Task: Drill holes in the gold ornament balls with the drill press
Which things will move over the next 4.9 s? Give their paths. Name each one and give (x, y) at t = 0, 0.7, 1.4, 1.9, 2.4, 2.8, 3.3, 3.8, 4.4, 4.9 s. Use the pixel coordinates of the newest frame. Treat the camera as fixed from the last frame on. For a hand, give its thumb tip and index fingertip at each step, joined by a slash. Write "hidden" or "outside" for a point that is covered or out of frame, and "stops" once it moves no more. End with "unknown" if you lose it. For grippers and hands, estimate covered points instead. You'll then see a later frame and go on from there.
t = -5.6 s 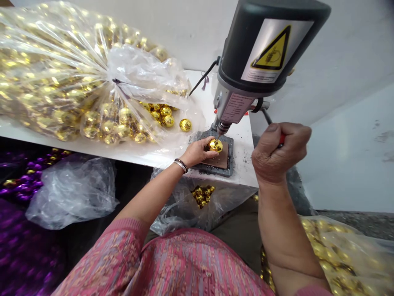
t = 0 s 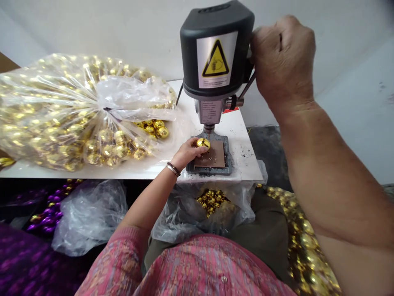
drill press lever with red knob: (263, 58) (264, 62) (262, 122) (258, 132) (276, 93) (279, 91) (277, 93) (277, 86) (279, 71) (280, 73)
gold ornament ball: (203, 145) (210, 148) (209, 148) (208, 148) (205, 150) (201, 214) hidden hidden hidden hidden
gold ornament ball: (163, 132) (163, 132) (163, 132) (163, 132) (163, 132) (163, 132) (167, 134) (199, 147) (206, 147) (208, 147)
left hand: (208, 148)/(205, 143) (213, 157)/(212, 143) (213, 157)/(211, 144) (213, 157)/(211, 143) (213, 159)/(211, 145) (185, 146)/(184, 137) (170, 139)/(167, 132) (202, 153)/(198, 144) (209, 155)/(205, 139) (212, 153)/(209, 142)
right hand: (260, 28)/(271, 49) (265, 26)/(275, 48) (247, 115)/(250, 117) (247, 124)/(247, 126) (257, 83)/(259, 99) (258, 76)/(260, 92) (256, 79)/(258, 93) (255, 72)/(269, 87) (252, 61)/(273, 72) (254, 63)/(274, 75)

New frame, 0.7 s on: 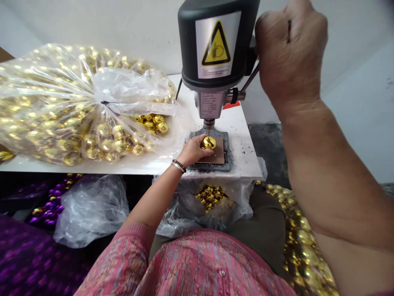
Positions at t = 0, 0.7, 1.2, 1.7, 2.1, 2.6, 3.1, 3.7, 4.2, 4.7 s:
drill press lever with red knob: (268, 51) (264, 116) (259, 127) (280, 84) (283, 82) (281, 85) (281, 77) (285, 60) (286, 63) (284, 70)
gold ornament ball: (209, 144) (208, 143) (207, 144) (204, 146) (199, 209) hidden hidden hidden hidden hidden
gold ornament ball: (162, 128) (162, 128) (162, 128) (162, 128) (162, 128) (167, 129) (198, 143) (205, 142) (207, 142) (210, 144)
left hand: (212, 153)/(211, 139) (213, 153)/(211, 140) (213, 153)/(210, 139) (212, 155)/(210, 141) (184, 142)/(183, 132) (169, 135)/(166, 127) (202, 149)/(197, 139) (208, 151)/(205, 135) (211, 149)/(208, 137) (213, 152)/(211, 137)
right hand: (271, 10)/(281, 35) (248, 109)/(251, 111) (248, 119)/(248, 121) (260, 73)/(261, 92) (261, 66)/(263, 84) (260, 69)/(260, 85) (259, 62)/(273, 77) (256, 50)/(278, 61) (257, 52)/(278, 64) (255, 57)/(275, 71)

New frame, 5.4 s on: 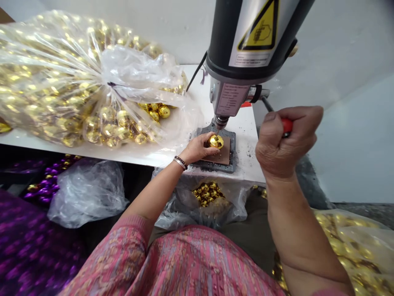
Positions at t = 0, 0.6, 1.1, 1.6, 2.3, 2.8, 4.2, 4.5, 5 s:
drill press lever with red knob: (286, 127) (305, 110) (317, 95) (329, 79) (321, 88) (320, 86) (329, 67) (295, 115) (285, 127)
gold ornament ball: (216, 142) (217, 143) (210, 178) hidden hidden hidden hidden hidden hidden
gold ornament ball: hidden hidden hidden hidden (161, 124) (198, 137) (216, 142) stops
left hand: (218, 151)/(219, 137) (219, 151)/(218, 136) (184, 132)/(189, 125) (155, 134)/(157, 134) (166, 132)/(164, 117) (202, 140)/(196, 132) (217, 151)/(215, 133) stops
right hand: (273, 116)/(272, 119) (291, 95)/(282, 108) unknown

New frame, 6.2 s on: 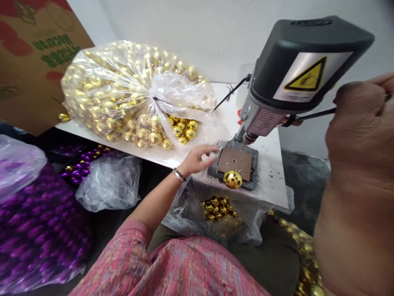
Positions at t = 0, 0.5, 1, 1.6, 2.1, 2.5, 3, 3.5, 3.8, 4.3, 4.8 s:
drill press lever with red knob: (369, 104) (378, 104) (371, 105) (370, 106) (369, 107) (364, 114) (329, 146) (315, 155) (312, 157) (365, 98) hidden
gold ornament ball: hidden hidden (184, 126) (218, 150) (229, 153) (233, 156) (235, 155) (236, 157) (237, 157) (235, 159) (217, 233)
left hand: (214, 155)/(219, 148) (182, 138)/(179, 132) (187, 130)/(182, 124) (224, 154)/(220, 143) (234, 162)/(232, 147) (237, 165)/(240, 149) (238, 166)/(240, 150) (238, 167)/(240, 155) (238, 167)/(240, 156) (236, 171)/(241, 156) (186, 139)/(185, 137)
right hand: (352, 91)/(348, 102) (349, 90)/(365, 104) (347, 91)/(337, 102) (342, 90)/(357, 104) (337, 92)/(357, 107) (343, 96)/(352, 114) (309, 136)/(309, 137) (305, 145)/(302, 144) (298, 150)/(295, 150) (365, 76)/(356, 95) unknown

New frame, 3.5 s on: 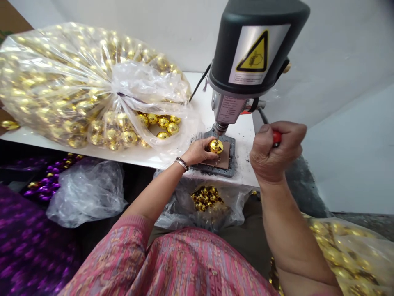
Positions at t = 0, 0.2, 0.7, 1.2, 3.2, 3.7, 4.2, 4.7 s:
drill press lever with red knob: (276, 137) (274, 140) (311, 78) hidden (303, 55) (283, 127) (278, 135) (268, 144)
gold ornament ball: (216, 147) (217, 147) (216, 149) (205, 223) hidden hidden hidden hidden
left hand: (218, 157)/(219, 145) (218, 157)/(219, 146) (216, 162)/(219, 146) (164, 136)/(163, 134) (219, 154)/(216, 140) (219, 155)/(216, 140) (219, 155)/(215, 139) (220, 156)/(218, 142)
right hand: (266, 129)/(265, 128) (262, 135)/(260, 135) (309, 56)/(304, 76) unknown

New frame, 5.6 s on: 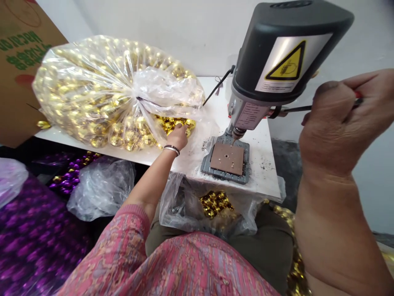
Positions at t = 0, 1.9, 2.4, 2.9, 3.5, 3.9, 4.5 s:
drill press lever with red knob: (356, 99) hidden hidden (336, 57) (318, 131) (305, 142) (308, 144)
gold ornament ball: (180, 127) (226, 152) (223, 148) (229, 151) stops
left hand: (184, 135)/(188, 125) (226, 159)/(227, 146) (225, 152)/(220, 143) (229, 159)/(230, 144) stops

